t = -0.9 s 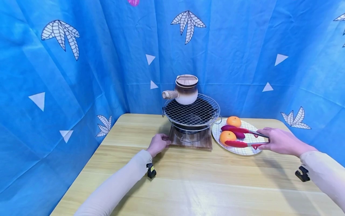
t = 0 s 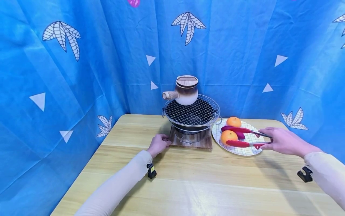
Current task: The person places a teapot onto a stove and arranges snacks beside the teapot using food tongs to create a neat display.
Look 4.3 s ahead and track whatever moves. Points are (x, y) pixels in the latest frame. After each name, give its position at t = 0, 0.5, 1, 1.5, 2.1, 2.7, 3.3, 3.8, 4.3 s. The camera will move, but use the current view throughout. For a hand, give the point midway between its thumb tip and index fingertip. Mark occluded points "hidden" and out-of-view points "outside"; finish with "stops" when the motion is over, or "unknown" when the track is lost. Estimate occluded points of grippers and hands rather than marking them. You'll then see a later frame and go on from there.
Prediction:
red-tipped metal tongs: (251, 138) (255, 132) (260, 123) (261, 111) (248, 102) (238, 99) (231, 97) (227, 97) (227, 98)
orange mandarin: (229, 138) (232, 132) (236, 122) (236, 111) (225, 103) (216, 99) (211, 98) (208, 98) (207, 99)
right hand: (258, 140) (263, 135) (270, 125) (271, 114) (257, 106) (245, 101) (237, 99) (234, 99) (233, 100)

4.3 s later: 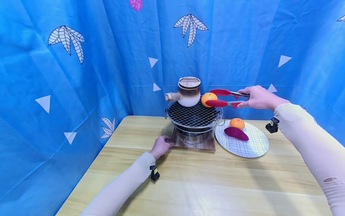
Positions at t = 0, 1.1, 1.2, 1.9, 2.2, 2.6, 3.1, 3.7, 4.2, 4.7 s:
red-tipped metal tongs: (229, 98) (247, 101) (250, 102) (261, 114) (262, 118) (259, 122) (257, 124) stops
right hand: (236, 101) (254, 104) (257, 105) (269, 117) (269, 121) (266, 125) (264, 127) stops

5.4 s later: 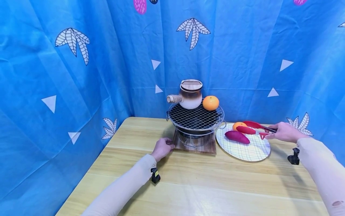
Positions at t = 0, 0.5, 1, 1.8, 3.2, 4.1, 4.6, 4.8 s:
red-tipped metal tongs: (259, 130) (261, 127) (264, 123) (265, 116) (254, 109) (228, 110) (219, 110) (217, 110)
orange mandarin: (240, 128) (242, 126) (243, 122) (241, 115) (227, 108) (204, 112) (196, 114) (194, 113)
right hand: (265, 133) (267, 131) (272, 126) (273, 119) (262, 111) (235, 111) (225, 112) (223, 112)

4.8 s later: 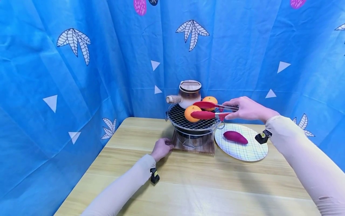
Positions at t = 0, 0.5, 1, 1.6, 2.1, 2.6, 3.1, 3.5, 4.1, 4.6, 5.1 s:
red-tipped metal tongs: (215, 110) (214, 111) (216, 110) (233, 112) (250, 115) (259, 124) (258, 131) (257, 134) stops
right hand: (221, 112) (220, 112) (222, 112) (240, 114) (258, 118) (267, 127) (265, 134) (264, 137) stops

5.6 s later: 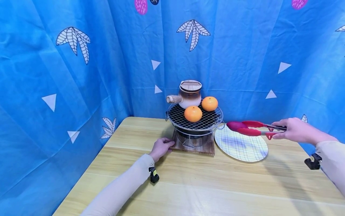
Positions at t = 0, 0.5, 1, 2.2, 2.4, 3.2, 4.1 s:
red-tipped metal tongs: (263, 129) (267, 123) (266, 120) (246, 113) (243, 112) (234, 112) (226, 112)
purple sweet potato: (239, 127) (242, 121) (239, 117) (220, 111) (217, 111) (211, 111) (205, 112)
right hand: (271, 132) (277, 127) (275, 123) (254, 115) (251, 115) (241, 115) (234, 114)

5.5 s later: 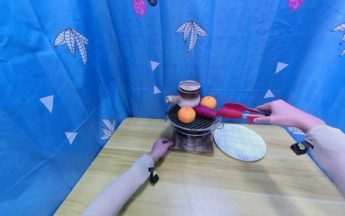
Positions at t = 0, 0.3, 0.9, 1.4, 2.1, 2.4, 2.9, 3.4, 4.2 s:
red-tipped metal tongs: (244, 113) (253, 116) (266, 120) (272, 124) (279, 134) (280, 137) (278, 143) (276, 147) (273, 148)
right hand: (252, 116) (262, 119) (274, 125) (279, 131) (287, 140) (287, 144) (285, 149) (282, 152) (280, 154)

